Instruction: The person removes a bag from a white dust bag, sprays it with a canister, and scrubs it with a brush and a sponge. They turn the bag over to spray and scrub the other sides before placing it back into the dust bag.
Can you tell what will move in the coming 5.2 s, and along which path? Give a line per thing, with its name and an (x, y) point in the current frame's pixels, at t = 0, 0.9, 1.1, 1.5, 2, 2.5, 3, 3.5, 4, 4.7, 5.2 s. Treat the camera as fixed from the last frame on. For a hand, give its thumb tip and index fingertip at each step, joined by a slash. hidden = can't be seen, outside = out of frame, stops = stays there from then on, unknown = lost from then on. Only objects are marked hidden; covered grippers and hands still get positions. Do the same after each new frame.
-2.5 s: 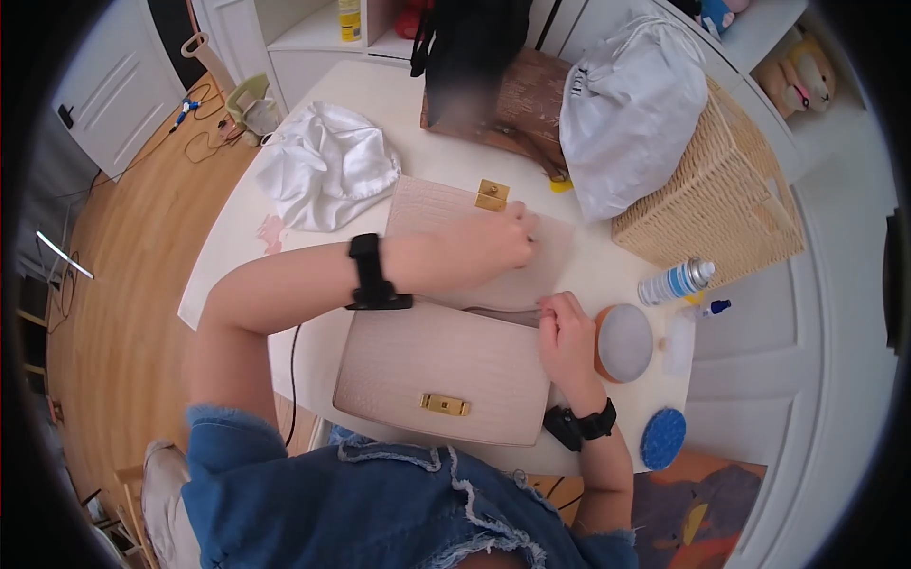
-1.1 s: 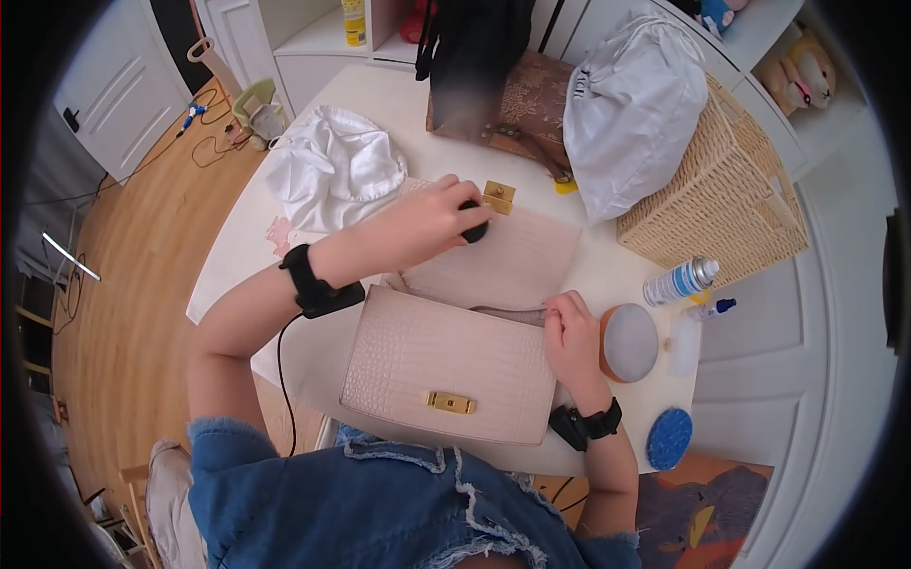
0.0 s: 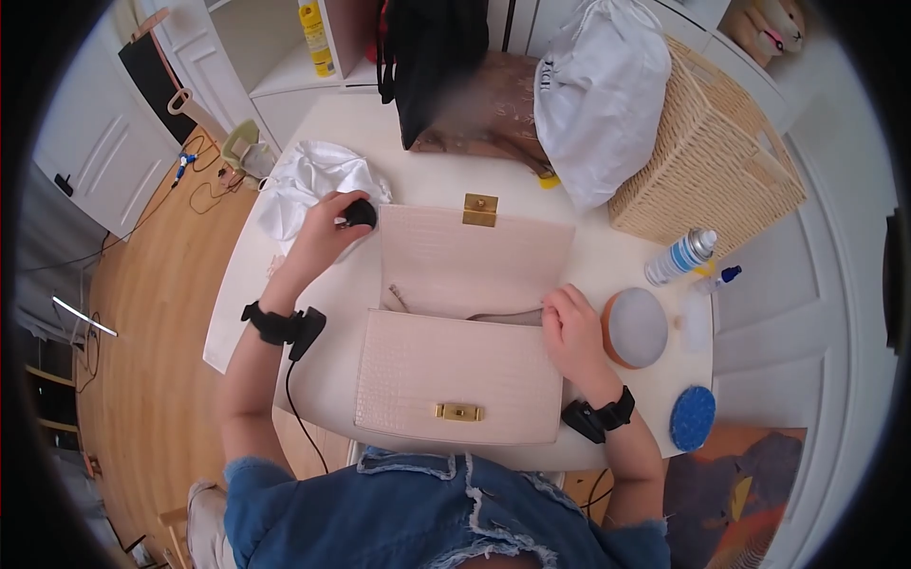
small black brush with white bristles: (359, 215) (414, 202) (421, 198) stops
round gray and orange sponge: (635, 329) (635, 329) (635, 329) (635, 329) (633, 328) (601, 245) (530, 264) (493, 264) (479, 224) (424, 206) (414, 212)
left hand: (364, 229)/(367, 198) (411, 215)/(422, 191) (377, 207)/(391, 208) (392, 238)/(404, 257) (392, 235)/(405, 252) (392, 237)/(405, 253) (392, 238)/(405, 253) (390, 238)/(407, 247) (386, 237)/(407, 247) (379, 229)/(402, 246) (367, 219)/(399, 241)
right hand: (551, 311)/(552, 309) (551, 314)/(553, 311) (552, 314)/(553, 310) (559, 320)/(559, 310) (642, 344)/(672, 321) (617, 270)/(627, 245) (569, 262)/(575, 241) (531, 270)/(540, 249) (518, 234)/(526, 214) (454, 211)/(467, 189) (447, 220)/(459, 200)

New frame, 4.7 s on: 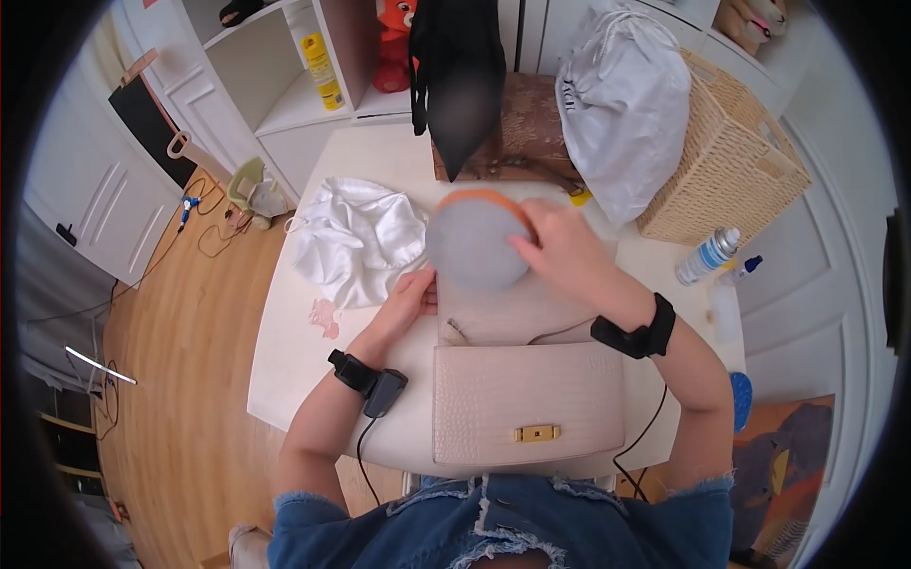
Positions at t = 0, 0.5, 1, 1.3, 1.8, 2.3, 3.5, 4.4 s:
round gray and orange sponge: (480, 239) (473, 246) (494, 269) (528, 281) (476, 246) (492, 260) (574, 288) (497, 221)
right hand: (514, 242)/(523, 219) (511, 253)/(519, 232) (535, 274)/(538, 253) (562, 277)/(559, 253) (515, 246)/(523, 230) (531, 264)/(537, 244) (601, 272)/(595, 257) (538, 227)/(544, 206)

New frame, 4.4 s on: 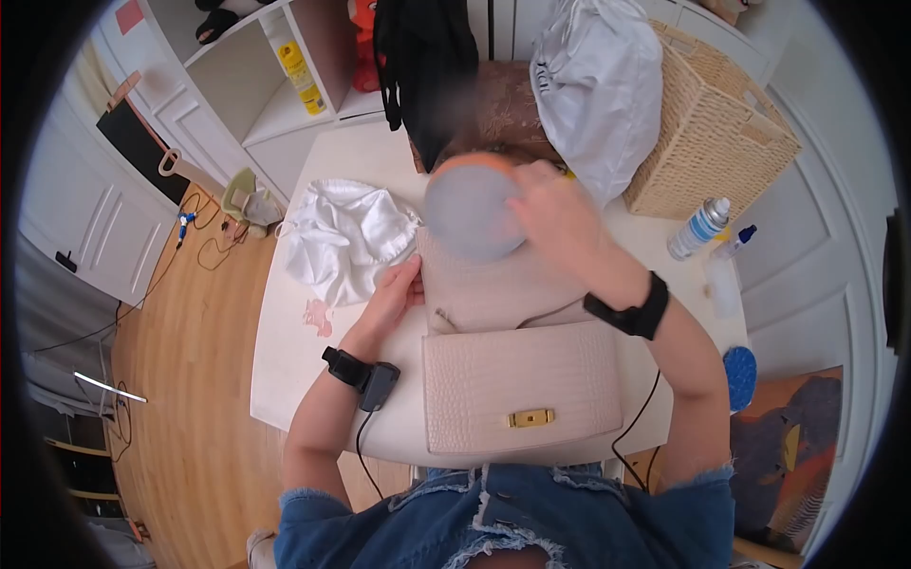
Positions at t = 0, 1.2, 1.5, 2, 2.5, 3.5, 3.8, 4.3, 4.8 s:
pale pink handbag with gold clasp: (518, 337) (518, 338) (519, 331) (535, 284) stops
round gray and orange sponge: (475, 208) (659, 278) stops
blue and white spray can: (699, 228) (699, 228) (699, 228) (699, 228) (703, 225) (642, 326) (580, 335) (522, 336) (572, 372)
left hand: (413, 256)/(440, 267) (412, 260)/(436, 269) (426, 255)/(444, 275) (442, 222)/(458, 234) stops
right hand: (514, 210)/(519, 188) (597, 438)/(588, 374) (605, 433)/(597, 373) (628, 379)/(627, 324) (694, 220)/(725, 197) (627, 326)/(624, 282) (563, 338)/(544, 292) (519, 355)/(490, 314) (569, 390)/(540, 354)

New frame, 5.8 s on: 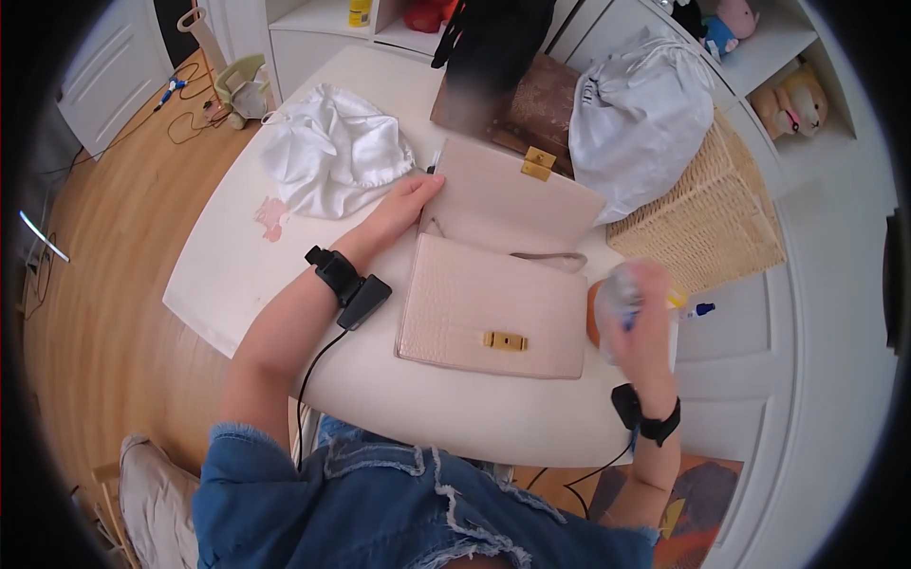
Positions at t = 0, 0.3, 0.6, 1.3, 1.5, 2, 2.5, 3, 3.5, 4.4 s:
small black brush with white bristles: (431, 169) (431, 169) (431, 169) (431, 169) (431, 169) hidden hidden hidden (409, 106) (522, 329)
blue and white spray can: (623, 306) (557, 291) (572, 306) (659, 267) stops
left hand: (439, 176)/(452, 194) (440, 174)/(452, 194) (442, 177)/(452, 192) (440, 175)/(454, 193) (439, 174)/(453, 193) (420, 158)/(429, 164) (432, 180)/(457, 162) (436, 171)/(449, 154) (426, 111)/(414, 91) (516, 335)/(526, 305)
right hand: (603, 310)/(626, 259) (549, 306)/(531, 272) (568, 321)/(559, 275) (665, 246)/(696, 249) (666, 252)/(695, 254) (556, 326)/(563, 303) (557, 337)/(566, 313) (557, 344)/(563, 317) (557, 344)/(562, 317) (507, 359)/(511, 319)

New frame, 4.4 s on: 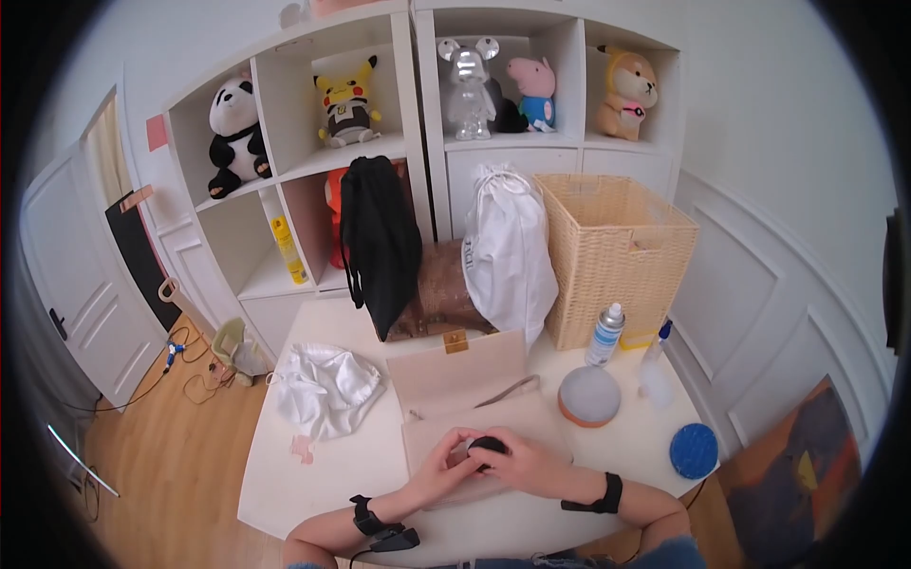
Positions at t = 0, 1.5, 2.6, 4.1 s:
small black brush with white bristles: (487, 451) (552, 430) (531, 433) (529, 431)
left hand: (480, 456)/(481, 435) (501, 492)/(496, 493) (502, 492)/(496, 492) (514, 457)/(530, 414)
right hand: (483, 475)/(472, 449) (551, 441)/(538, 417) (532, 449)/(521, 421) (524, 457)/(525, 416)

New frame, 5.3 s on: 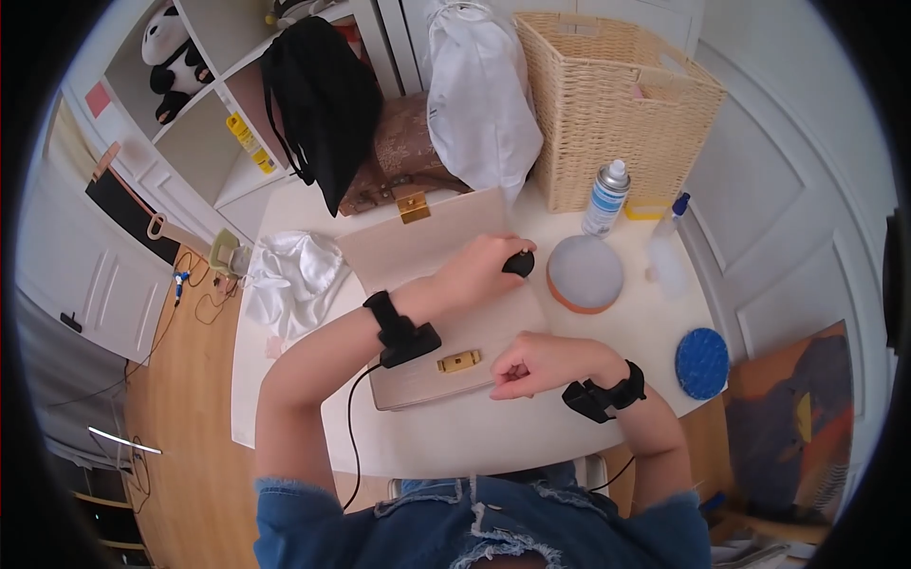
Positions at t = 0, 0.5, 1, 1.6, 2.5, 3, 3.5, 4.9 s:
small black brush with white bristles: (518, 263) (419, 304) (462, 318) (463, 339) (471, 374) (493, 368) (411, 379) (404, 314)
left hand: (514, 280)/(530, 250) (417, 325)/(437, 293) (458, 337)/(483, 305) (463, 363)/(476, 322) (460, 400)/(488, 366) (481, 394)/(509, 358) (413, 407)/(428, 366) (408, 334)/(412, 297)
right hand: (496, 397)/(521, 390) (496, 395)/(525, 387) (494, 397)/(522, 389) (507, 338)/(518, 355) (507, 336)/(516, 353) (512, 324)/(523, 342) stops

